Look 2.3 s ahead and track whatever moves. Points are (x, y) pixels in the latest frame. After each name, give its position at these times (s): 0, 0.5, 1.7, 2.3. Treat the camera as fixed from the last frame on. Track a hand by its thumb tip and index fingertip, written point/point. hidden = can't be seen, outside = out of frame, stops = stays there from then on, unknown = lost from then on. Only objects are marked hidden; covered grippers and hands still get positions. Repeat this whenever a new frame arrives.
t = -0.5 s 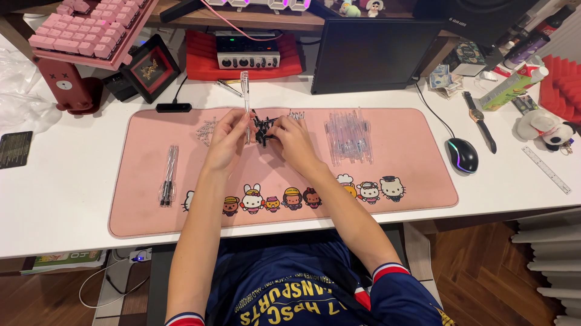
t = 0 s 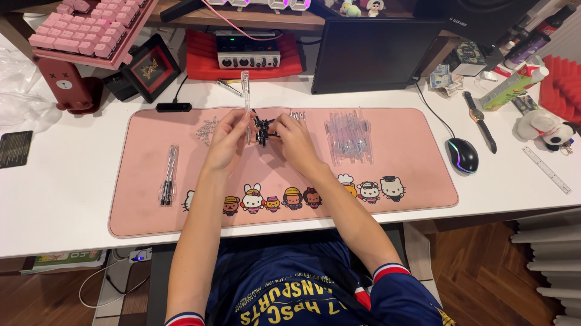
clear plastic pen barrel: (247, 104) (256, 103) (272, 112) (275, 118)
small black pen clicker piece: hidden (289, 112) (307, 108) (310, 104)
left hand: (248, 116)/(254, 115) (251, 117)/(259, 116) (259, 121)/(260, 118) (261, 124)/(262, 121)
right hand: (271, 137)/(272, 134) (288, 118)/(289, 97) (318, 101)/(314, 95) (322, 101)/(320, 97)

